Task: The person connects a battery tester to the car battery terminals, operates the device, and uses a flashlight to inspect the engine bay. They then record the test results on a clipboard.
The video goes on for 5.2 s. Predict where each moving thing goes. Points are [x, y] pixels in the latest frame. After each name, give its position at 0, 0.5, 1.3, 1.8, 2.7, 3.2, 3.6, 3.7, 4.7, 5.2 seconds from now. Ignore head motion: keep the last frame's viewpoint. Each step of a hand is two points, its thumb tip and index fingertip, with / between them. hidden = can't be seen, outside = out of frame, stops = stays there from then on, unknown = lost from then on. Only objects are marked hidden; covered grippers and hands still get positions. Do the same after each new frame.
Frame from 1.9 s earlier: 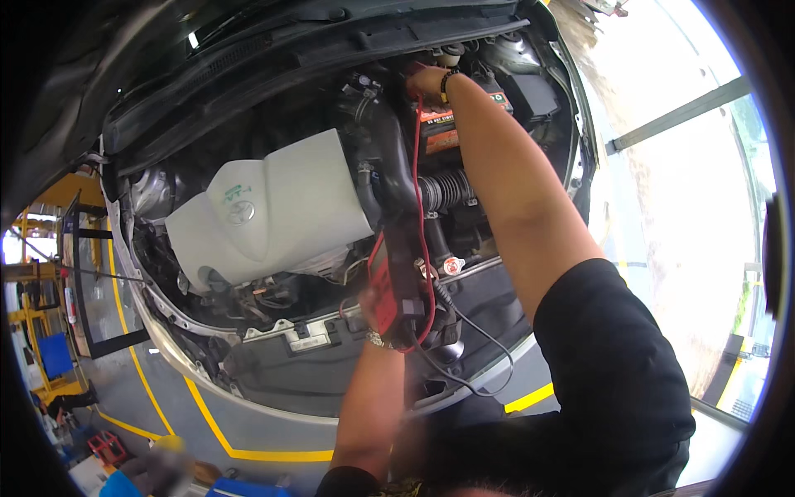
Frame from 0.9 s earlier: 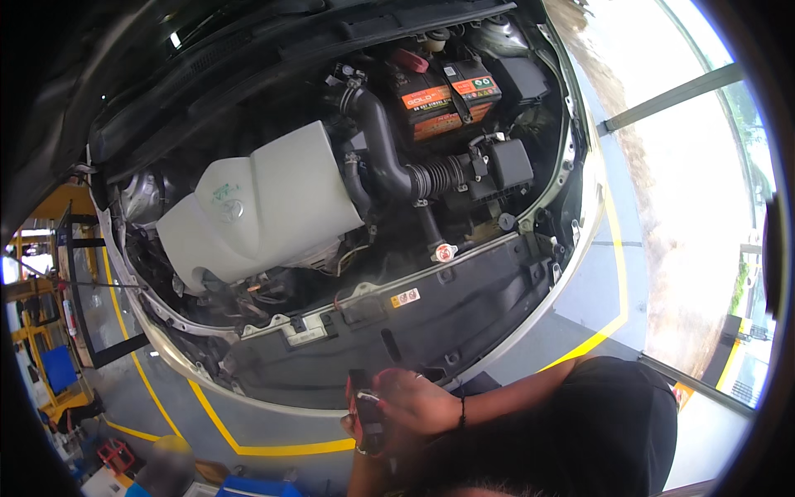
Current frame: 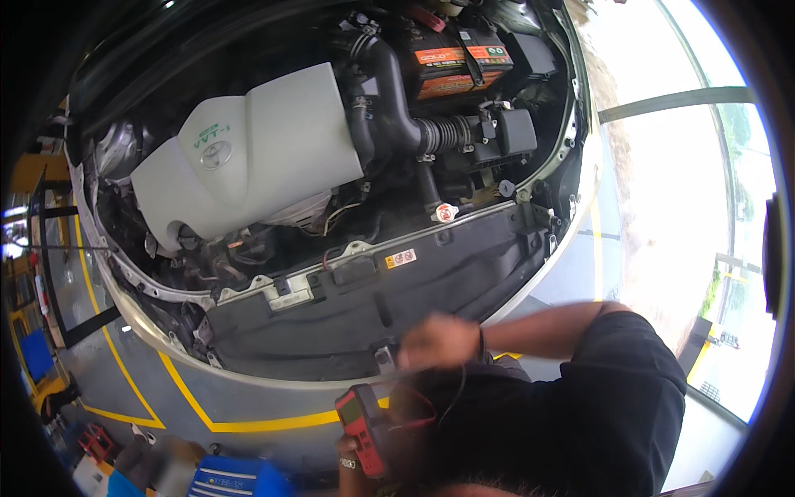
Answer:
red and black battery tester with cables: [364, 430] [354, 449] [349, 448] [348, 453] [355, 444] outside outside outside outside outside
red battery terminal cover: [426, 17] [420, 22] [412, 29] [411, 25] hidden hidden hidden hidden hidden hidden
left hand: [341, 439]/[373, 406] [341, 462]/[367, 423] [344, 466]/[373, 424] [342, 467]/[358, 427] [356, 457]/[367, 421] outside/[323, 488] outside outside outside outside
right hand: [404, 346]/[403, 335] [417, 9]/[428, 6] [409, 27]/[412, 13] [407, 27]/[416, 13] [432, 17]/[429, 6] [286, 463]/[275, 448] outside outside outside outside

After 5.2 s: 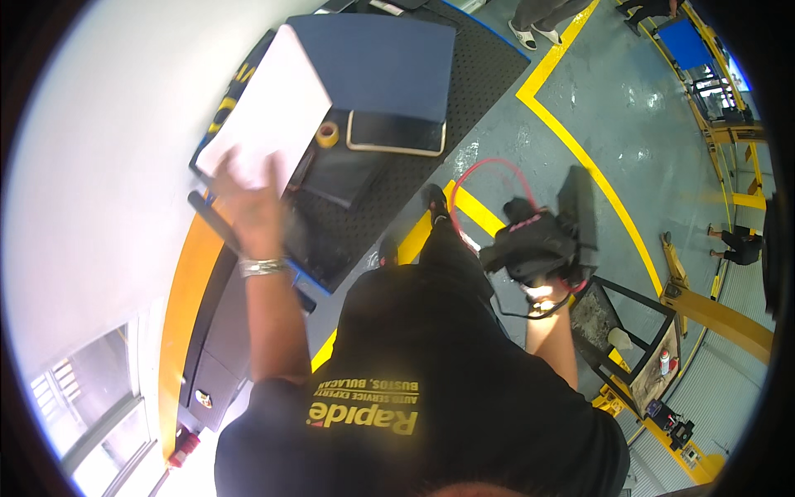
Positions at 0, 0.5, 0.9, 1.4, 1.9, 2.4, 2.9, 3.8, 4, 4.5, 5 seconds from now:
red and black battery tester with cables: [576, 224] [567, 17] [564, 14] [563, 9] outside [309, 5] stops
black flashlight with strap: [528, 245] [536, 43] [545, 44] [546, 43] [423, 15] [353, 41] stops
blue clipboard with inspection form: [342, 81] [355, 79] [384, 51] [367, 95] [244, 343] [326, 356] [310, 244] [314, 197] [316, 206] stops
clear pen with black grip: hidden hidden hidden hidden hidden hidden hidden [584, 270] [552, 236] [397, 118] [439, 112]
left hand: [284, 172]/[240, 162] [227, 165]/[177, 163] [401, 81]/[392, 60] [284, 84]/[266, 96] [174, 454]/[162, 445] [203, 425]/[180, 412] [185, 242]/[178, 225] [218, 141]/[208, 122] [221, 138]/[208, 122] [231, 127]/[222, 106] [232, 131]/[221, 108]
right hand: [567, 229]/[536, 214] [591, 48]/[551, 33] [583, 38]/[545, 27] [591, 42]/[547, 27] outside/[403, 1] outside/[350, 14] [515, 67]/[504, 69] [584, 244]/[576, 259] [428, 179]/[438, 147] [329, 117]/[355, 110] [357, 80]/[381, 72]

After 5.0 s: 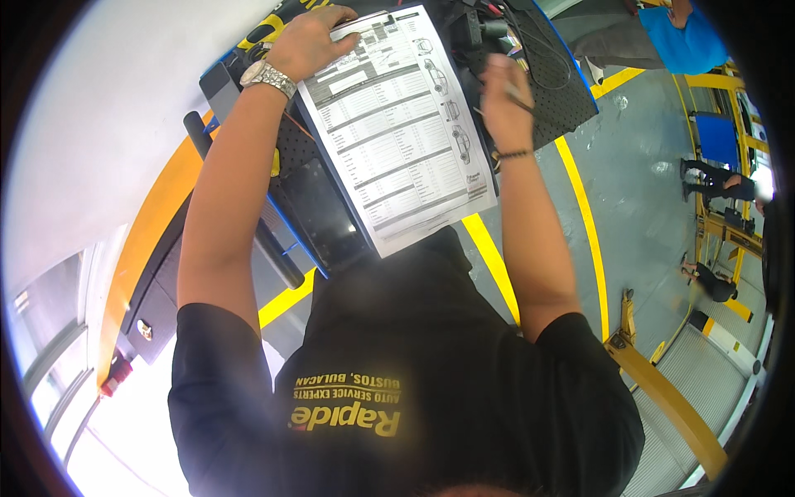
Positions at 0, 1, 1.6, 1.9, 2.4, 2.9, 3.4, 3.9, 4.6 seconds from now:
blue clipboard with inspection form: [395, 132] [384, 139] [382, 140] [380, 140] [385, 141] [386, 142] [385, 140] [386, 122] [387, 128]
clear pen with black grip: [524, 106] [400, 82] [398, 85] [396, 83] [403, 95] [405, 94] [406, 91] [414, 106] [414, 117]
right hand: [486, 58]/[492, 59] [361, 97]/[372, 96] [361, 99]/[372, 97] [376, 98]/[374, 89] [371, 104]/[379, 102] [370, 104]/[380, 102] [376, 103]/[384, 100] [380, 119]/[395, 114] [383, 125]/[398, 119]

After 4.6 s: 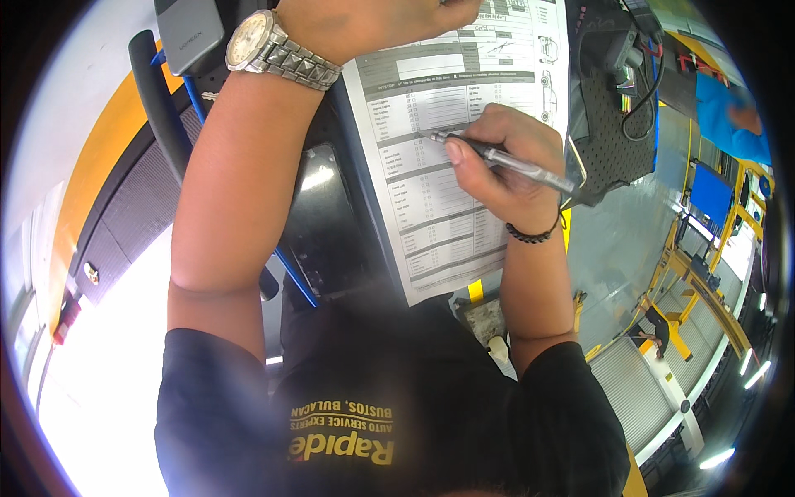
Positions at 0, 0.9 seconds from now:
clear pen with black grip: [507, 160] [514, 198]
right hand: [449, 148]/[478, 150] [472, 185]/[489, 170]

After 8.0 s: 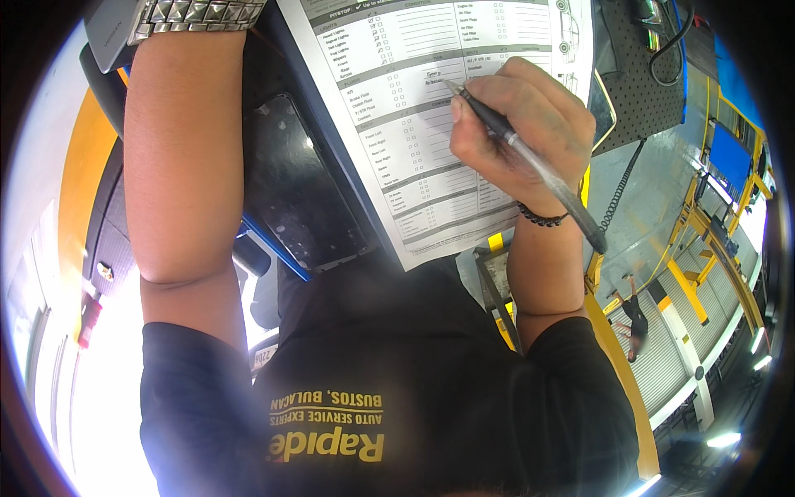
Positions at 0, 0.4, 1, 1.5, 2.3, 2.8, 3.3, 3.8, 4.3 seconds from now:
blue clipboard with inspection form: hidden [435, 104] [350, 73] [361, 35] [452, 92] [437, 74] [425, 70] [421, 78] [415, 81]
clear pen with black grip: [524, 152] [523, 160] [614, 80] [612, 241] outside outside [513, 480] [585, 41] [582, 163]
right hand: [464, 101]/[476, 94] [455, 107]/[465, 99] [607, 79]/[591, 63] [522, 210]/[535, 148] outside/[410, 495] outside/[454, 488] [428, 460]/[477, 443] outside [526, 129]/[564, 117]

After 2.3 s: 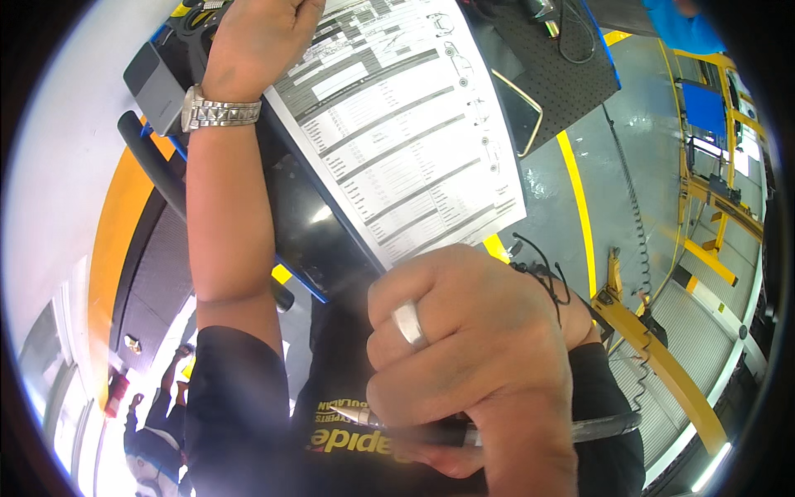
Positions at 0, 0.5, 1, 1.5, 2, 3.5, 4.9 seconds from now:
blue clipboard with inspection form: [397, 124] [384, 114] [376, 114] [374, 120] [372, 124] [380, 115] [373, 131]
clear pen with black grip: [478, 434] [496, 413] [476, 321] [457, 52] [500, 137] [503, 154] [458, 168]
right hand: [435, 453]/[410, 411] [421, 450]/[437, 367] [398, 319]/[420, 273] [399, 45]/[411, 21] [454, 131]/[474, 110] [452, 149]/[476, 145] [407, 157]/[428, 148]

